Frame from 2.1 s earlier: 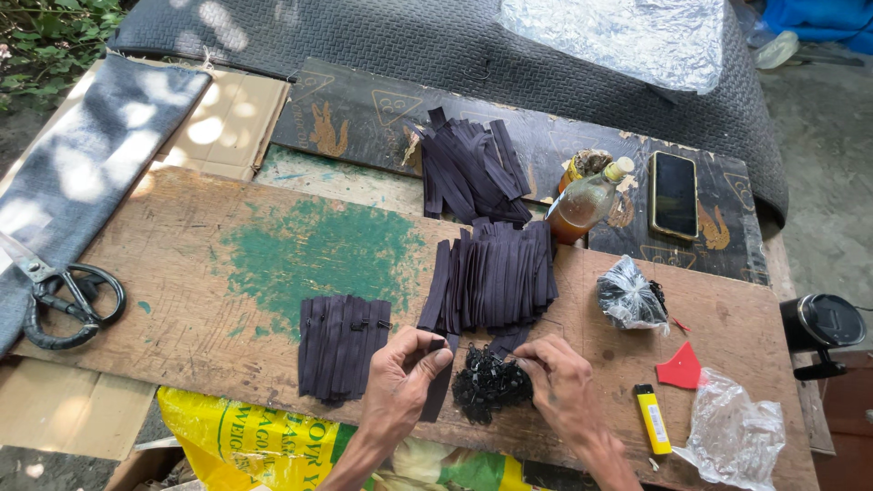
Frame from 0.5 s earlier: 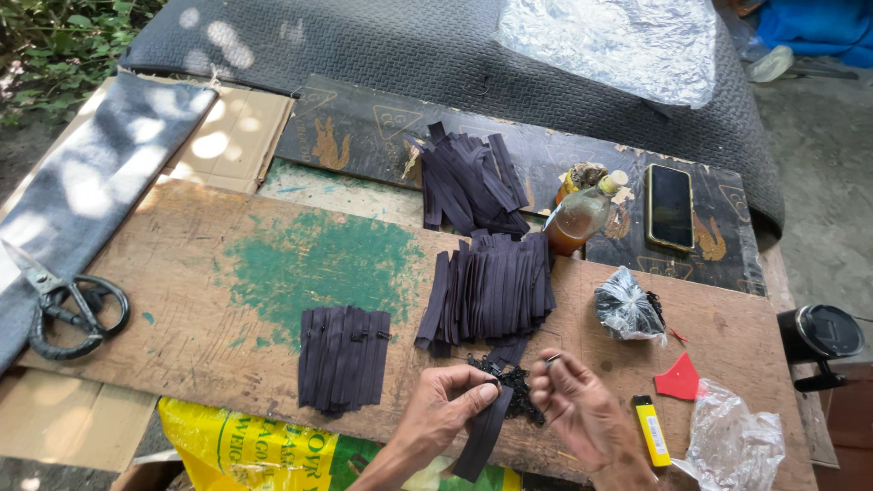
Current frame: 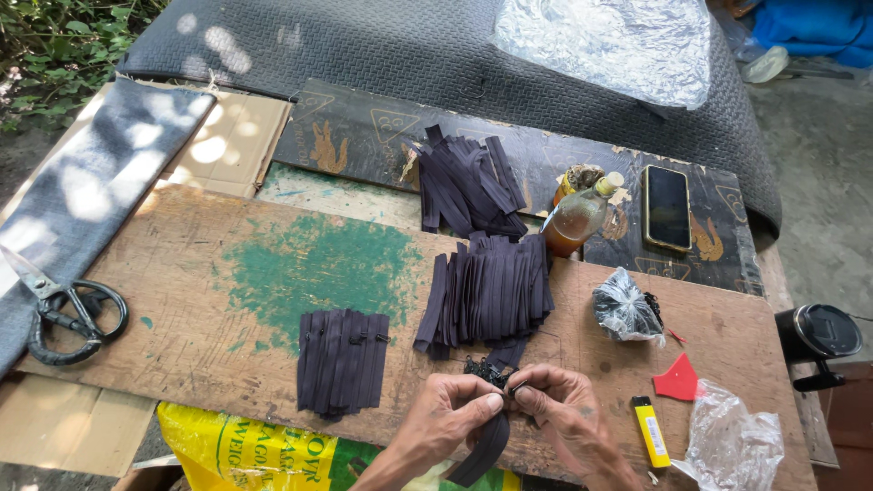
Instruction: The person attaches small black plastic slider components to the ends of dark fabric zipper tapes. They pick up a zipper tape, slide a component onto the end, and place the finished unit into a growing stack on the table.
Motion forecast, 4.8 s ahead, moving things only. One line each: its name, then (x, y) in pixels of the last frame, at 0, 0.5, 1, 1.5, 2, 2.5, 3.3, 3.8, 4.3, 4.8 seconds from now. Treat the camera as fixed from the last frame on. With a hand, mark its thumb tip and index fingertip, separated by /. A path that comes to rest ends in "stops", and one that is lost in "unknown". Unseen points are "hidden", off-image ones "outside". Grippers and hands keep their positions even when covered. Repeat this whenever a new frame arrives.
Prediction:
dark zipper tape: (488, 439) (487, 444) (482, 428) (494, 399) (497, 401) (497, 403) (492, 422) (490, 422) (491, 421) (499, 419)
left hand: (499, 399)/(504, 406) (499, 400)/(500, 408) (494, 389)/(499, 394) (491, 382)/(491, 389) (494, 389)/(494, 397) (493, 395)/(492, 399) (494, 385)/(497, 392) (491, 388)/(496, 392) (492, 387)/(497, 391) (500, 388)/(501, 391)
right hand: (523, 394)/(516, 384) (518, 397)/(512, 386) (511, 385)/(506, 366) (512, 392)/(510, 357) (512, 402)/(510, 360) (509, 404)/(508, 367) (511, 400)/(508, 374) (510, 401)/(503, 379) (510, 398)/(503, 380) (514, 396)/(510, 384)

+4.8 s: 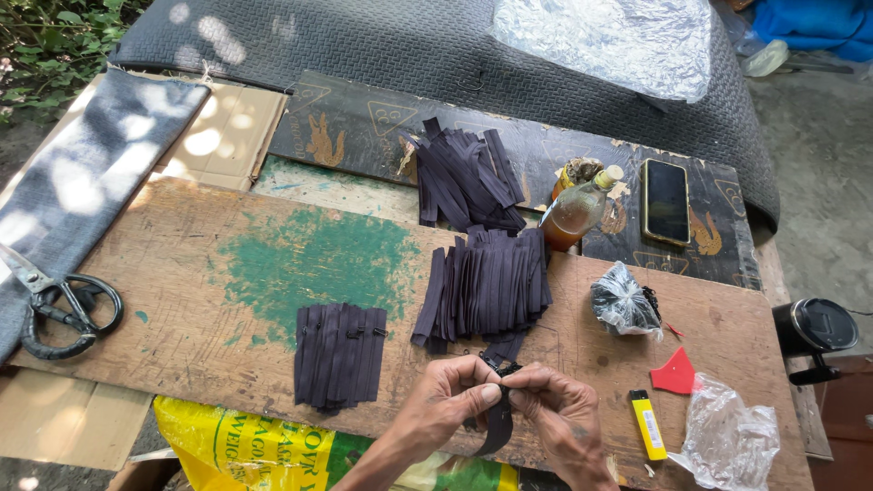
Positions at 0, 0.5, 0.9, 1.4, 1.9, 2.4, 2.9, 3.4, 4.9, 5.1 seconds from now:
left hand: (499, 389)/(500, 392) (498, 390)/(502, 393) (499, 389)/(502, 394) (492, 385)/(493, 390) (483, 383)/(486, 388) (485, 383)/(488, 388) (485, 379)/(485, 389) (479, 373)/(494, 379) (488, 370)/(484, 384) (488, 373)/(484, 387)
right hand: (513, 397)/(509, 385) (513, 396)/(519, 386) (514, 396)/(514, 390) (507, 393)/(509, 387) (499, 394)/(502, 388) (500, 392)/(502, 388) (498, 389)/(497, 391) (506, 390)/(521, 354) (502, 384)/(501, 380) (503, 388)/(502, 388)

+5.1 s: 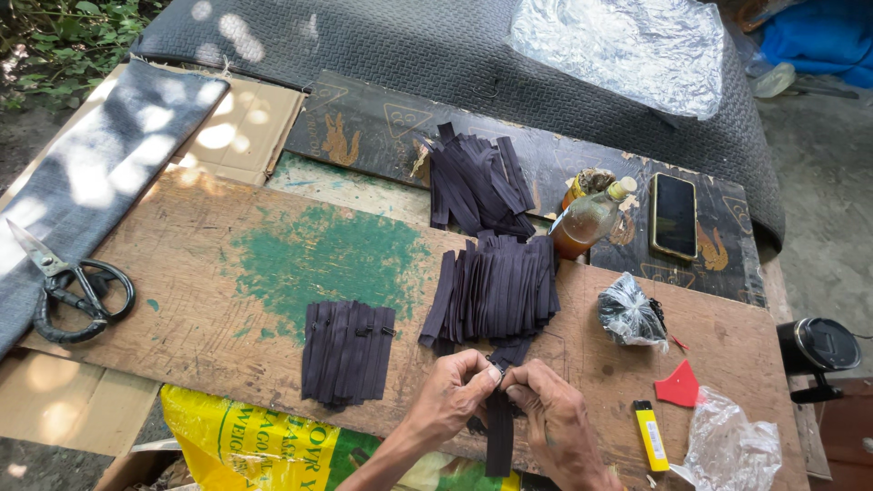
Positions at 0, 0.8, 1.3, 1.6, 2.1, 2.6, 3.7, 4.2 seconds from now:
dark zipper tape: (499, 426) (487, 406) (487, 406) (488, 401) (493, 406) (481, 406) hidden hidden
left hand: (497, 371)/(492, 385) (494, 407)/(500, 358) (492, 400)/(491, 353) (497, 393)/(493, 344) (503, 399)/(508, 361) (486, 357)/(492, 367) (447, 324)/(436, 296) (429, 310)/(429, 286)
right hand: (512, 387)/(511, 387) (508, 381)/(503, 374) (501, 391)/(501, 382) (504, 385)/(507, 377) (511, 372)/(515, 367) (498, 381)/(494, 380) (517, 351)/(512, 335) (517, 359)/(511, 335)

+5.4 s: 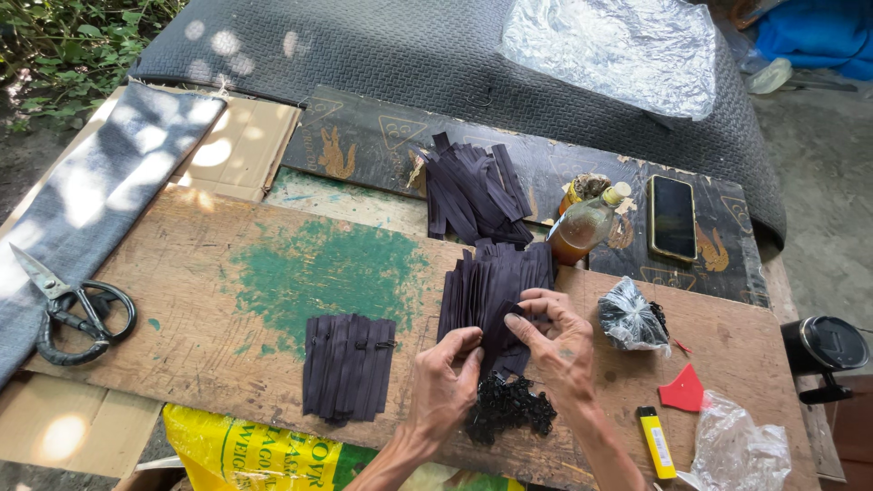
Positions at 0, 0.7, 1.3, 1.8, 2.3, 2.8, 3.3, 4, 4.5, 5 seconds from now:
dark zipper tape: (494, 338) (495, 397) (496, 405) (492, 411) (483, 384) (455, 404) (455, 400) (460, 402) (464, 410) (468, 417)
left hand: (481, 350)/(483, 328) (497, 385)/(491, 357) (499, 384)/(500, 374) (492, 373)/(492, 381) (488, 380)/(485, 378) (474, 377)/(470, 377) (471, 367)/(469, 370) (478, 369)/(480, 372) (481, 376)/(481, 377) (485, 384)/(485, 384)
right hand: (509, 322)/(517, 308) (507, 393)/(506, 379) (508, 387)/(504, 378) (508, 384)/(501, 382) (531, 362)/(519, 355) (522, 380)/(514, 376) (520, 390)/(496, 382) (552, 389)/(539, 384) (529, 375)/(530, 373) (544, 379)/(543, 380)

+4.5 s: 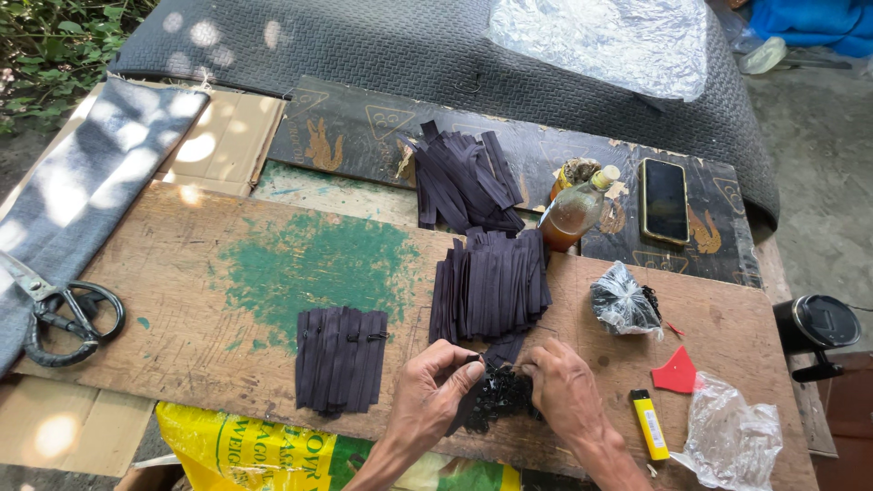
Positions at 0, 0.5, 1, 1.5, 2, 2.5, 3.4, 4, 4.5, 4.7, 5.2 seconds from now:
dark zipper tape: (464, 400) (468, 406) (471, 414) (477, 420) (481, 430) (479, 433) (477, 423) (492, 397) (495, 403) stops
small black zipper slider: hidden (536, 372) (520, 371) (553, 354) (507, 383) (507, 386) (499, 378) (501, 382) (502, 396) (501, 398) (502, 391)
left hand: (481, 367)/(481, 368) (484, 374)/(484, 375) (483, 375)/(489, 373) (494, 383)/(499, 379) (498, 389)/(503, 392) (500, 390)/(503, 397) (496, 383)/(499, 390) (490, 376)/(491, 383) (495, 392)/(495, 400) stops
right hand: (528, 367)/(529, 364) (543, 371)/(542, 371) (533, 377)/(524, 365) (555, 361)/(546, 353) (522, 385)/(517, 372) (518, 390)/(513, 379) (510, 380)/(503, 370) (512, 384)/(512, 354) (516, 404)/(511, 361) (512, 405)/(508, 362) (512, 405)/(506, 386)

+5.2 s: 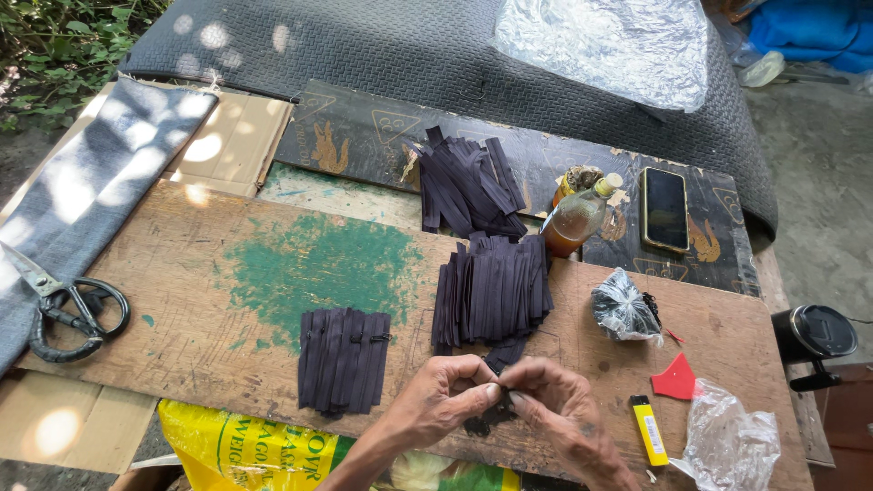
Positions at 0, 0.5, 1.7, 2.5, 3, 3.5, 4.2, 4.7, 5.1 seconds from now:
dark zipper tape: (498, 405) (491, 417) (494, 415) (500, 411) (504, 415) (501, 411) (499, 393) (495, 404) (480, 397)
small black zipper slider: (503, 389) (504, 386) (504, 386) (505, 385) (508, 381) (505, 380) (507, 371) (501, 379) (494, 377)
left hand: (497, 390)/(497, 396) (493, 386)/(500, 388) (495, 387)/(500, 389) (501, 387)/(500, 392) (501, 384)/(504, 385) (500, 384)/(499, 388) (499, 371)/(502, 372) (495, 362)/(491, 377) (487, 342)/(490, 354)
right hand: (513, 403)/(507, 384) (516, 396)/(509, 374) (514, 396)/(507, 378) (513, 393)/(511, 384) (516, 389)/(519, 385) (513, 388)/(512, 384) (504, 400)/(517, 379) (509, 381)/(507, 372) (503, 381)/(503, 379)

